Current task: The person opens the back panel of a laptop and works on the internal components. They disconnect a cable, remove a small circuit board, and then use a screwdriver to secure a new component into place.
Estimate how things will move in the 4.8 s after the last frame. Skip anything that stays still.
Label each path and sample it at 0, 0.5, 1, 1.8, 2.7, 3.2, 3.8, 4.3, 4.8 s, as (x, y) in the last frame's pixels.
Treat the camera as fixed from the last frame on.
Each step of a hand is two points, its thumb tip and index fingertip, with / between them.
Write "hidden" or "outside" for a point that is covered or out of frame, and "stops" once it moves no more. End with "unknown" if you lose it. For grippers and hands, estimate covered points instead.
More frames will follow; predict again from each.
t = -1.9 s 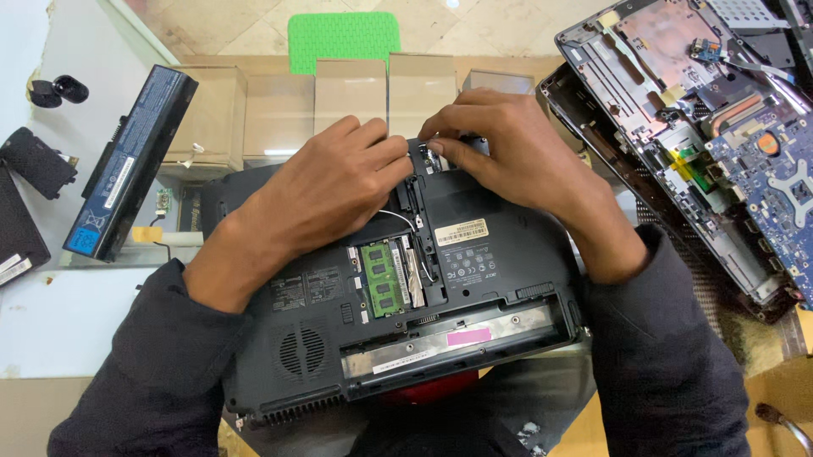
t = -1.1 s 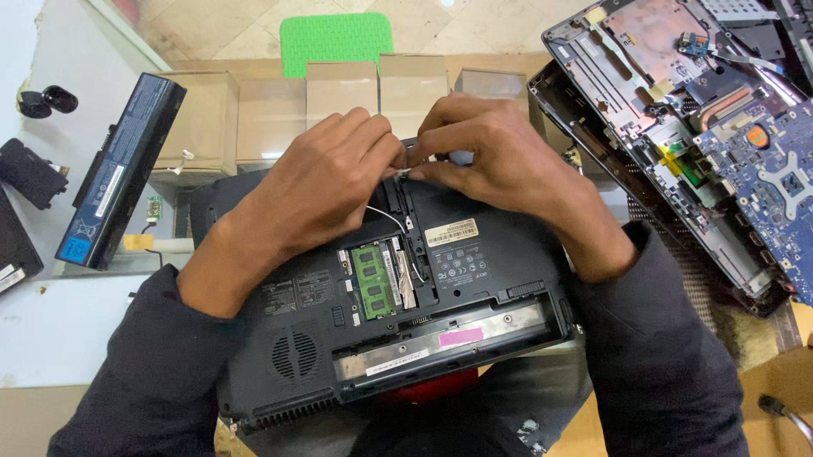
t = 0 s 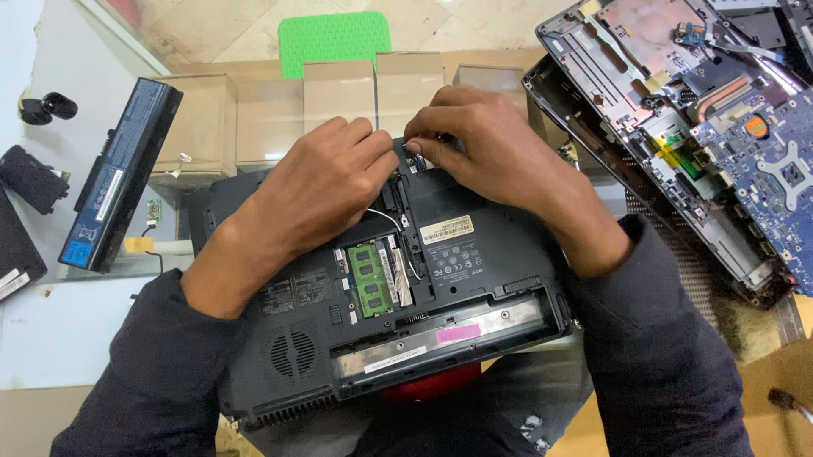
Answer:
thin white antenna wire: (373, 211) (374, 211) (370, 212) (356, 202) (365, 212) stops
left hand: (374, 164)/(373, 174) (363, 162)/(375, 175) (376, 168)/(385, 154) (379, 170)/(363, 160) (374, 165)/(363, 165) (388, 166)/(383, 157) stops
right hand: (410, 143)/(410, 140) (412, 145)/(410, 141) (421, 149)/(413, 142) stops

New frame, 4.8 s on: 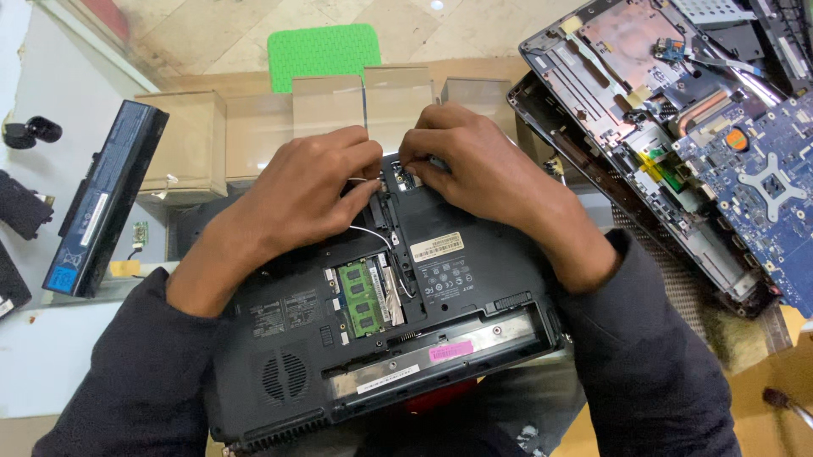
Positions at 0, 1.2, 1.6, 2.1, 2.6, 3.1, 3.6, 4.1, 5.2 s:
left hand: (375, 185)/(365, 179) (380, 185)/(374, 183) (381, 184)/(376, 182) (377, 189)/(376, 185) (375, 182)/(379, 178) (375, 177)/(371, 176) (354, 194)/(340, 200) (371, 190)/(362, 187) (369, 190)/(371, 193)
right hand: (411, 167)/(409, 167) (426, 161)/(419, 144) (425, 160)/(423, 147) (429, 160)/(422, 143) (412, 169)/(400, 171) (436, 126)/(432, 130) (432, 139)/(429, 140) stops

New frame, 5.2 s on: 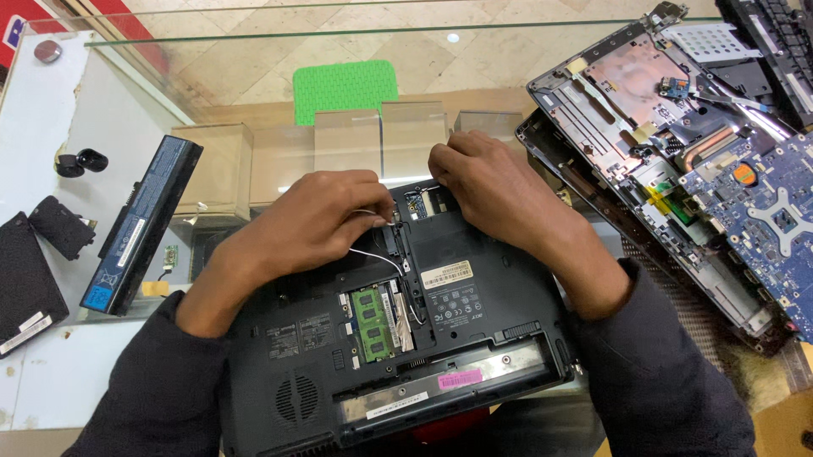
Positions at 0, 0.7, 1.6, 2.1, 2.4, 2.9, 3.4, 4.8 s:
thin white antenna wire: (362, 251) (364, 250) (378, 256) (356, 250) (351, 250) (343, 254) (340, 267) (391, 261)
left hand: (383, 219)/(385, 222) (377, 206)/(374, 204) (394, 214)/(390, 209) (378, 202)/(375, 201) (388, 206)/(380, 203) (385, 210)/(380, 224) (360, 219)/(365, 232) (383, 217)/(410, 198)
right hand: (443, 174)/(441, 178) (443, 175)/(437, 177) (428, 199)/(430, 200) (421, 201)/(410, 191) (401, 209)/(395, 203) (401, 193)/(406, 196) (408, 165)/(402, 172) (420, 205)/(422, 206)

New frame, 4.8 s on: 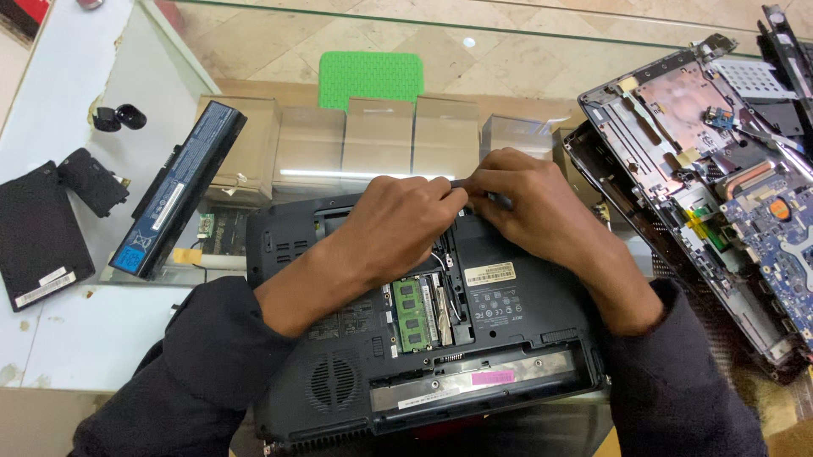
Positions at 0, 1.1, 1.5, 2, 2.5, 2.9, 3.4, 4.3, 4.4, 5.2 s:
thin white antenna wire: (436, 255) (418, 245) (414, 243) (415, 247) (437, 237) (440, 241) (440, 235) (443, 253) (447, 254) (456, 302)
left hand: (433, 210)/(462, 195) (439, 198)/(439, 194) (445, 204)/(436, 199) (429, 211)/(432, 219) (425, 194)/(424, 219) (433, 226)/(431, 231) (437, 206)/(440, 210) (438, 220)/(455, 209) (435, 220)/(452, 209) (445, 271)/(457, 276)
right hand: (471, 203)/(475, 204) (461, 201)/(465, 199) (475, 195)/(483, 192) (470, 200)/(466, 186) (508, 151)/(506, 148) (503, 176)/(468, 141) (478, 199)/(473, 201) (464, 236)/(458, 245) (463, 238)/(457, 246) (466, 245)/(461, 244)

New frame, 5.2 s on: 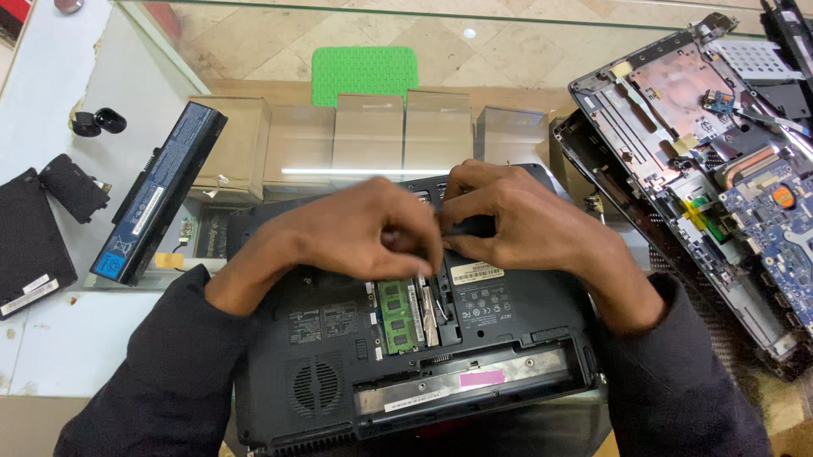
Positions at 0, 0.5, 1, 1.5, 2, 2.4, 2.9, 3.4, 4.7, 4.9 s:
thin white antenna wire: (441, 302) (443, 309) hidden hidden hidden hidden hidden (436, 255) stops
left hand: (428, 270)/(440, 275) (441, 293)/(451, 302) (449, 307)/(449, 296) (453, 303)/(448, 300) (462, 299)/(448, 298) (457, 305)/(442, 298) (446, 271)/(445, 287) (400, 312)/(431, 316) (415, 309)/(442, 306) (423, 311)/(430, 314)
right hand: (450, 242)/(446, 242) (448, 242)/(436, 236) (449, 240)/(431, 232) (449, 242)/(434, 233) (447, 245)/(442, 237) (451, 244)/(444, 236) (453, 241)/(441, 233) (451, 241)/(435, 241) stops

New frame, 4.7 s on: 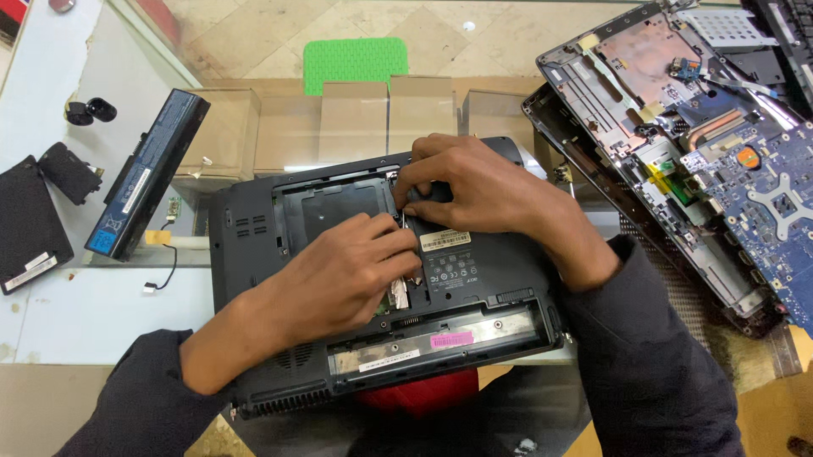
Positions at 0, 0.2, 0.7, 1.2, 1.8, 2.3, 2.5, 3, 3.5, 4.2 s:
left hand: (384, 273)/(408, 269) (390, 274)/(395, 276) (376, 269)/(412, 269) (386, 277)/(403, 275) (407, 280)/(404, 281) (401, 278)/(402, 282) (386, 277)/(395, 280) (391, 284)/(400, 276) (392, 285)/(401, 276) (388, 258)/(395, 237)

